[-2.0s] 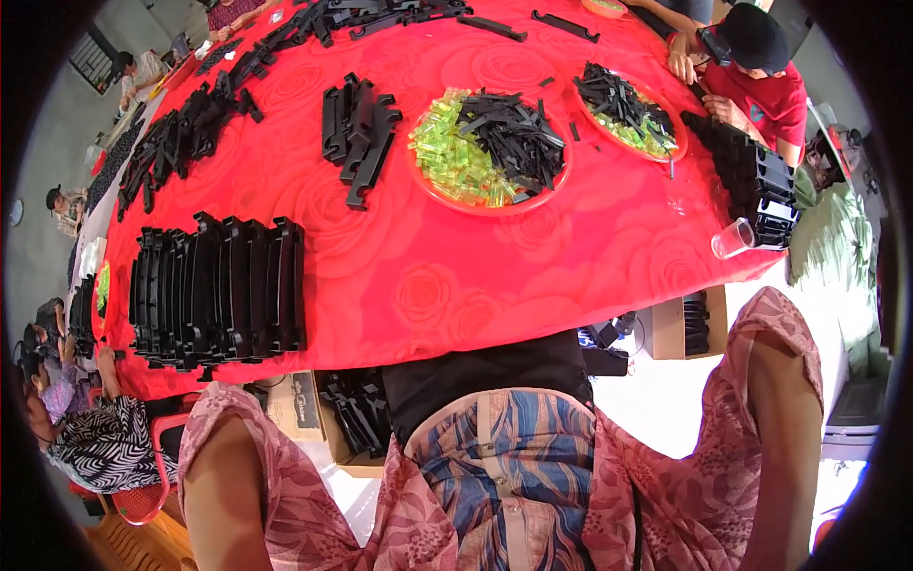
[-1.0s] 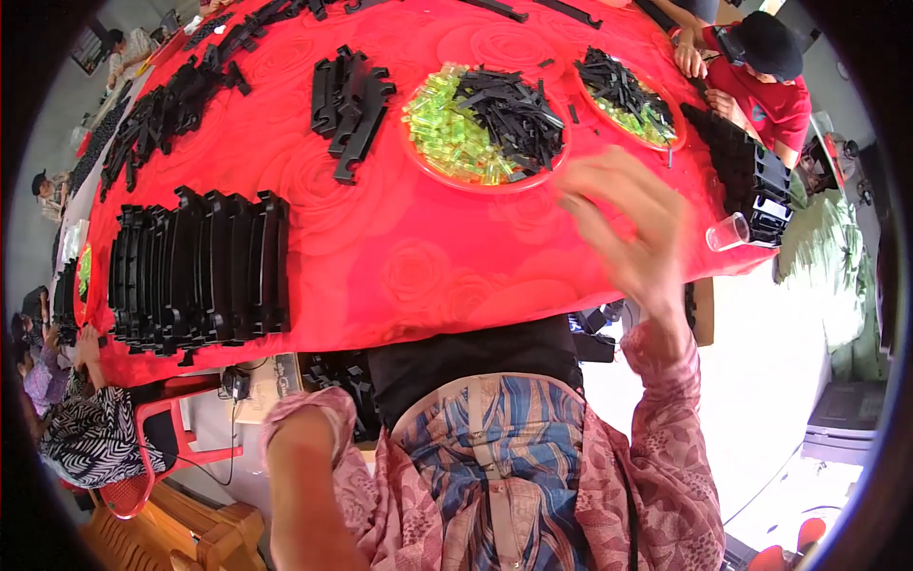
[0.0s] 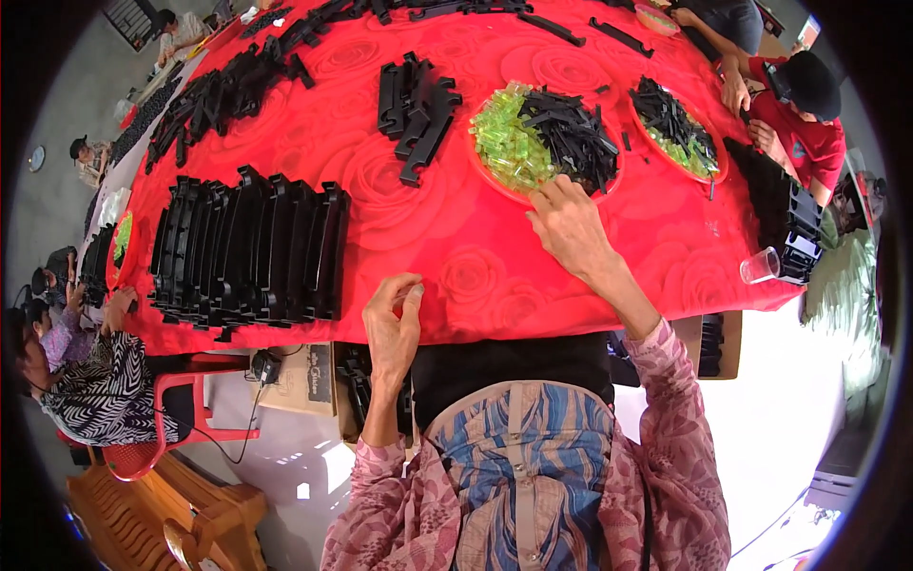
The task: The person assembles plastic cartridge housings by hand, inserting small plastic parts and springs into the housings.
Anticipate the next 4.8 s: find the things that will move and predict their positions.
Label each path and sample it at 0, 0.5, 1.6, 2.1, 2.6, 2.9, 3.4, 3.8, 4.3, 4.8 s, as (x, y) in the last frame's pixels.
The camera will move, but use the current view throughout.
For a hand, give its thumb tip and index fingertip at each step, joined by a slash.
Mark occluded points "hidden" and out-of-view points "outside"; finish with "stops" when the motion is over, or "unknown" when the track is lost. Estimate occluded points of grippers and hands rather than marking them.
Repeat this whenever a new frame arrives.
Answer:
long black plastic housing: (431, 138) (431, 138) (432, 130) (441, 132) (445, 216) (466, 255) (477, 318) (495, 331) (516, 326) (526, 314)
small translucent green vial: hidden hidden hidden hidden hidden (522, 228) (527, 341) (525, 330) (551, 325) (545, 315)
left hand: (415, 288)/(416, 278) (416, 289)/(418, 278) (421, 165)/(398, 157) (427, 156)/(412, 152) (435, 247)/(433, 231) (470, 291)/(467, 268) (502, 316)/(485, 273) (509, 326)/(503, 296) (512, 375)/(512, 314) (502, 356)/(507, 314)
right hand: (542, 215)/(541, 202) (547, 219)/(539, 202) (518, 202)/(516, 193) (518, 197)/(518, 189) (528, 201)/(525, 186) (543, 234)/(539, 226) (547, 341)/(537, 325) (541, 329)/(537, 309) (567, 319)/(564, 297) (562, 317)/(561, 298)

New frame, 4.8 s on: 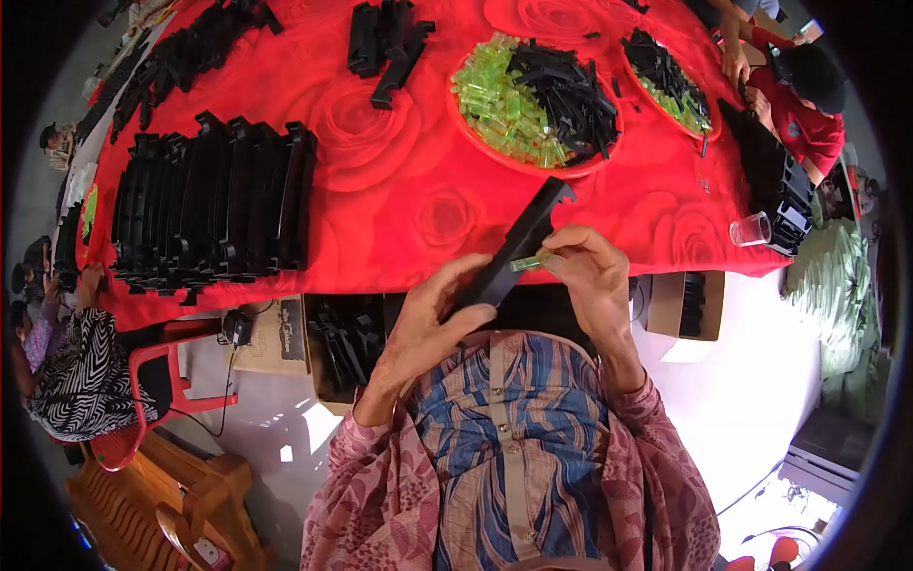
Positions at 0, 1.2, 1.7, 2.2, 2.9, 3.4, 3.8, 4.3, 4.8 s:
long black plastic housing: (509, 260) (491, 261) (493, 262) (492, 255) (498, 265) (495, 265) (503, 265) (515, 277) (502, 309)
small translucent green vial: (529, 263) (492, 275) (489, 271) (488, 276) hidden hidden (499, 275) (509, 287) (509, 313)
left hand: (482, 307)/(487, 261) (454, 269)/(483, 269) (456, 270)/(483, 268) (490, 295)/(486, 273) (492, 295)/(494, 280) (489, 296)/(490, 284) (487, 296)/(490, 285) (491, 306)/(488, 292) (487, 323)/(486, 311)
right hand: (547, 264)/(547, 244) (511, 268)/(509, 258) (504, 265)/(503, 256) (504, 274)/(501, 264) (511, 277)/(508, 264) (510, 282)/(504, 264) (546, 267)/(542, 246) (534, 269)/(567, 180) (528, 317)/(516, 287)

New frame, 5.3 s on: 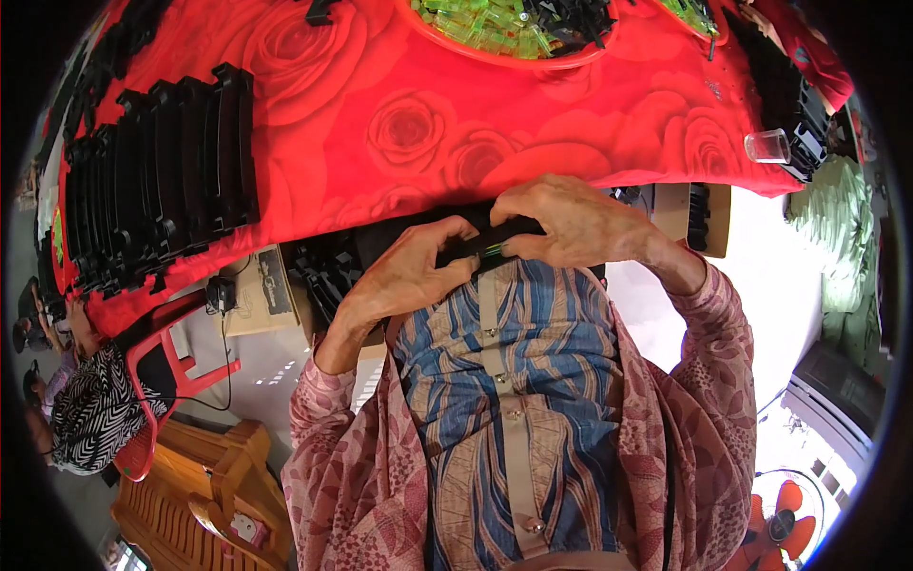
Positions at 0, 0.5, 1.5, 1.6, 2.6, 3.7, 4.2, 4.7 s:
long black plastic housing: (486, 244) (493, 248) (486, 209) (487, 202) (482, 166) (484, 171) (485, 182) (486, 184)
small translucent green vial: (494, 250) (499, 253) (490, 217) (489, 211) (485, 185) hidden (489, 194) (488, 197)
left hand: (471, 265)/(472, 247) (475, 269)/(470, 250) (487, 242)/(483, 226) (482, 231)/(480, 219) (498, 216)/(487, 178) (501, 215)/(488, 189) stops
right hand: (512, 250)/(502, 225) (530, 250)/(506, 233) (523, 214)/(502, 169) (520, 205)/(501, 156) (508, 207)/(497, 158) (512, 202)/(504, 179) stops

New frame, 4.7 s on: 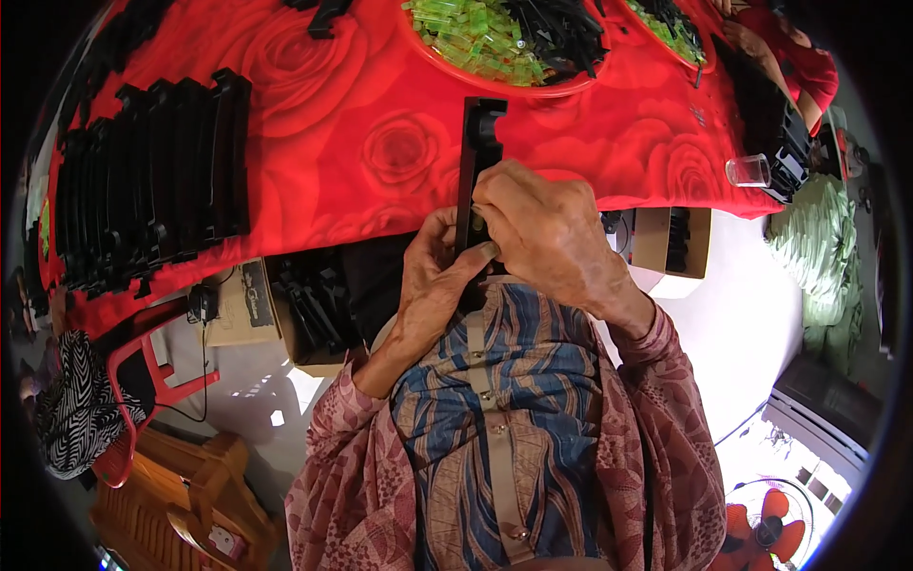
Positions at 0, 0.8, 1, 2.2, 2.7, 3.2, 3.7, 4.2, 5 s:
long black plastic housing: (475, 207) (475, 204) (483, 203) (471, 274) (465, 280) (460, 289) (456, 281) (438, 191) (396, 186)
small translucent green vial: (478, 220) hidden hidden hidden (470, 284) (464, 293) (455, 246) (444, 190) (406, 194)
left hand: (489, 243)/(477, 217) (477, 241)/(472, 221) (478, 243)/(473, 227) (448, 289)/(449, 262) (450, 289)/(464, 267) (454, 279)/(444, 293) (445, 268)/(429, 297) (404, 226)/(455, 214) (384, 218)/(421, 185)
right hand: (497, 224)/(497, 208) (495, 240)/(489, 206) (501, 246)/(497, 210) (497, 282)/(489, 264) (502, 274)/(486, 259) (484, 297)/(484, 274) (481, 289)/(484, 253) (509, 236)/(508, 219) (441, 287)/(414, 235)

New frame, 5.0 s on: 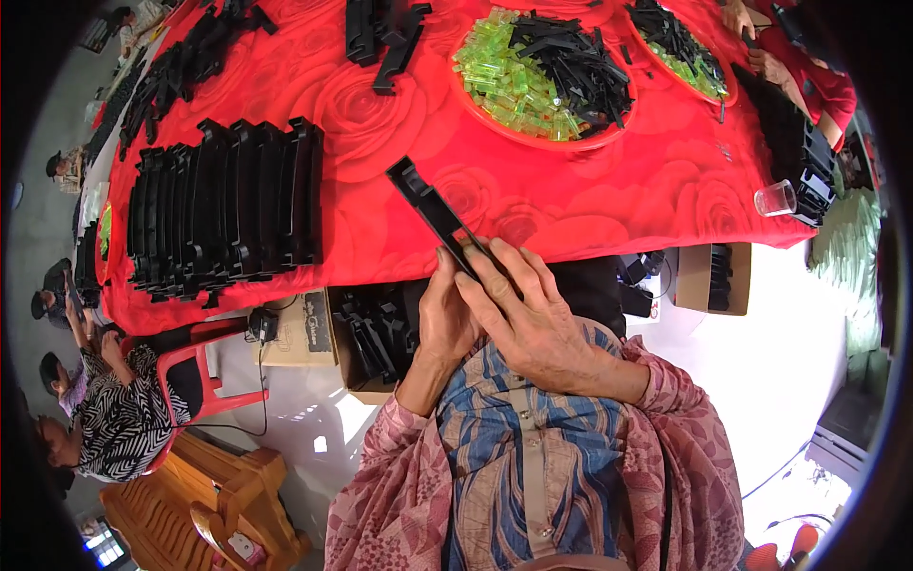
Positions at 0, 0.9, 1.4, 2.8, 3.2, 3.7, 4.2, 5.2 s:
long black plastic housing: (455, 231) (460, 240) (441, 248) (505, 264) (514, 268) (514, 272) (510, 274) (488, 214)
small translucent green vial: (464, 238) (472, 247) (457, 249) (510, 263) (517, 268) (515, 272) (511, 274) (493, 218)
left hand: (444, 259)/(476, 231) (457, 276)/(474, 241) (435, 277)/(462, 236) (479, 254)/(518, 248) (492, 257)/(523, 254) (495, 293)/(507, 261) (493, 296)/(503, 264) (504, 247)/(493, 219)
right hand: (492, 319)/(470, 274) (491, 321)/(477, 274) (492, 323)/(479, 291) (573, 235)/(577, 223) (604, 160)/(608, 151) (589, 118)/(578, 103) (588, 118)/(574, 99) (576, 196)/(579, 177)

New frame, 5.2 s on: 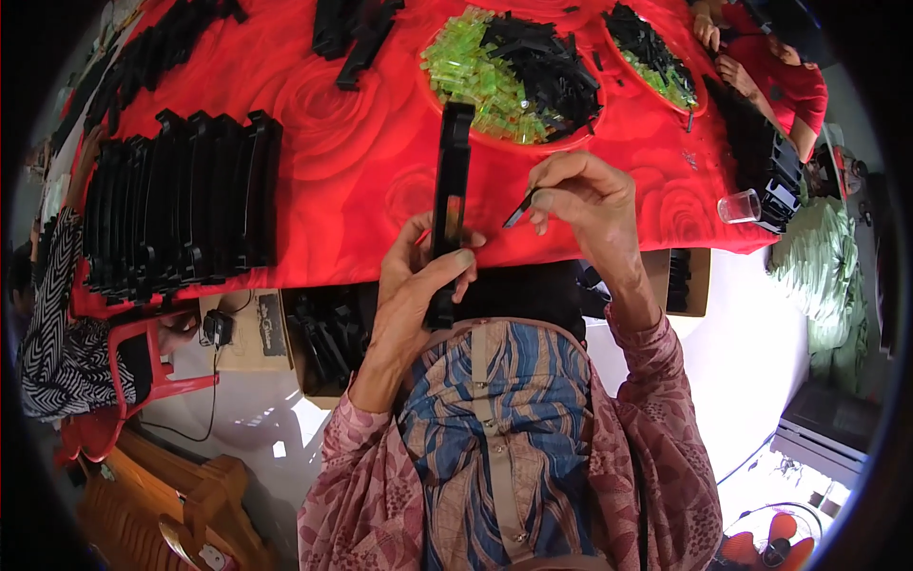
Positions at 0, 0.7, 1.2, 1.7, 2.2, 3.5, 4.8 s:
long black plastic housing: (449, 216) (463, 227) (471, 234) (469, 272) (465, 277) (467, 266) (463, 266)
small translucent green vial: (454, 220) (467, 228) (473, 237) (473, 269) hidden hidden hidden
small flat black strip: (521, 208) (497, 248) (500, 267) (502, 269) (465, 280) (464, 282) (459, 284)
left hand: (465, 251)/(453, 221) (475, 255)/(471, 229) (488, 265)/(473, 234) (440, 267)/(476, 271) (440, 277)/(461, 282) (454, 291)/(453, 280) (447, 291)/(446, 280)
right hand: (541, 200)/(546, 181) (510, 249)/(509, 237) (512, 268)/(519, 255) (517, 248)/(524, 249) (477, 265)/(489, 264) (478, 264)/(490, 259) (480, 272)/(489, 271)

